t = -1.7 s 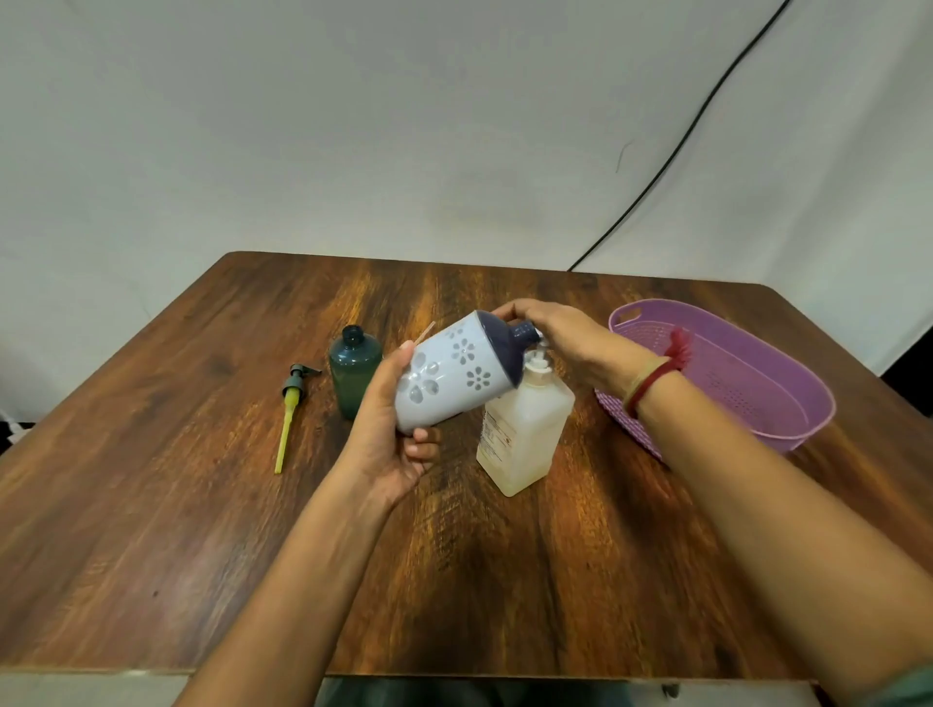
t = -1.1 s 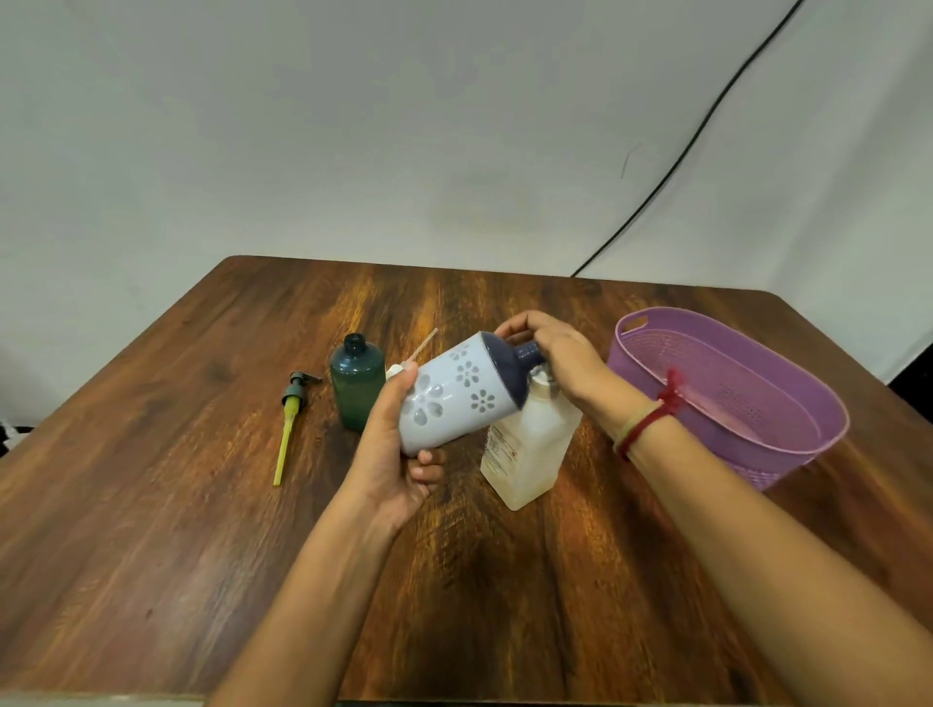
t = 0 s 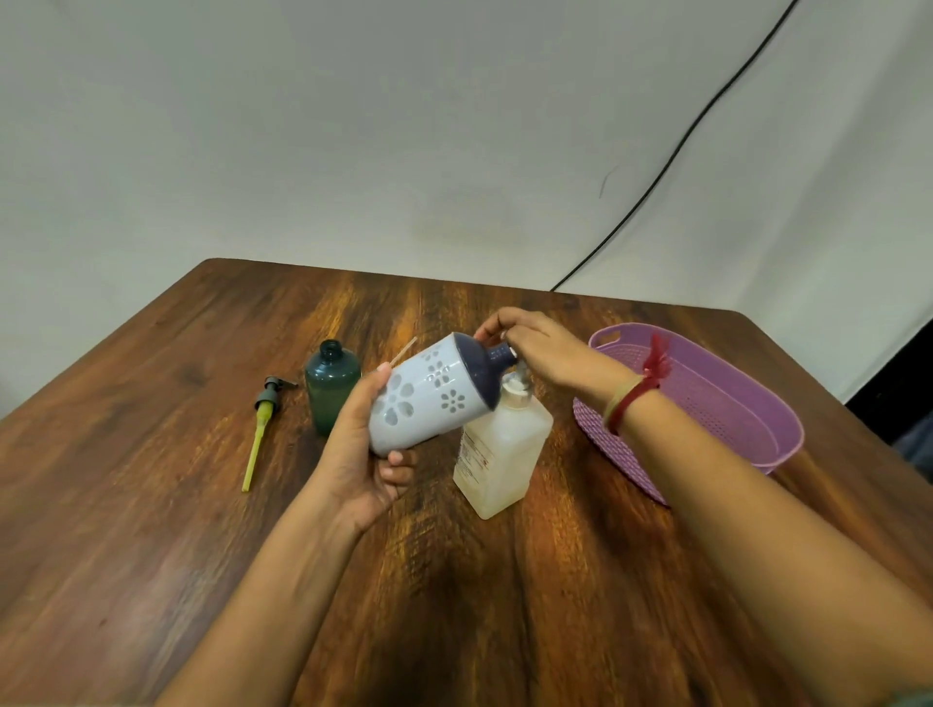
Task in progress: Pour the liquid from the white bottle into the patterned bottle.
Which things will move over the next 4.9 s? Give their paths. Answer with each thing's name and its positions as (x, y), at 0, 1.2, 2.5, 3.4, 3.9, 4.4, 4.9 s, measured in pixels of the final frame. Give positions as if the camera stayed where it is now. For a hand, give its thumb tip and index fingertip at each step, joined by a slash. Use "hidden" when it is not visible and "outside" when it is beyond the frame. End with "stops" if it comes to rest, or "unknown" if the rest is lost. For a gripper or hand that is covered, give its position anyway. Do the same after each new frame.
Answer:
right hand: (503, 331)/(478, 344) (501, 340)/(465, 334) (493, 347)/(461, 343) (491, 353)/(459, 344) (490, 348)/(462, 349) (493, 343)/(465, 346) (494, 336)/(470, 351)

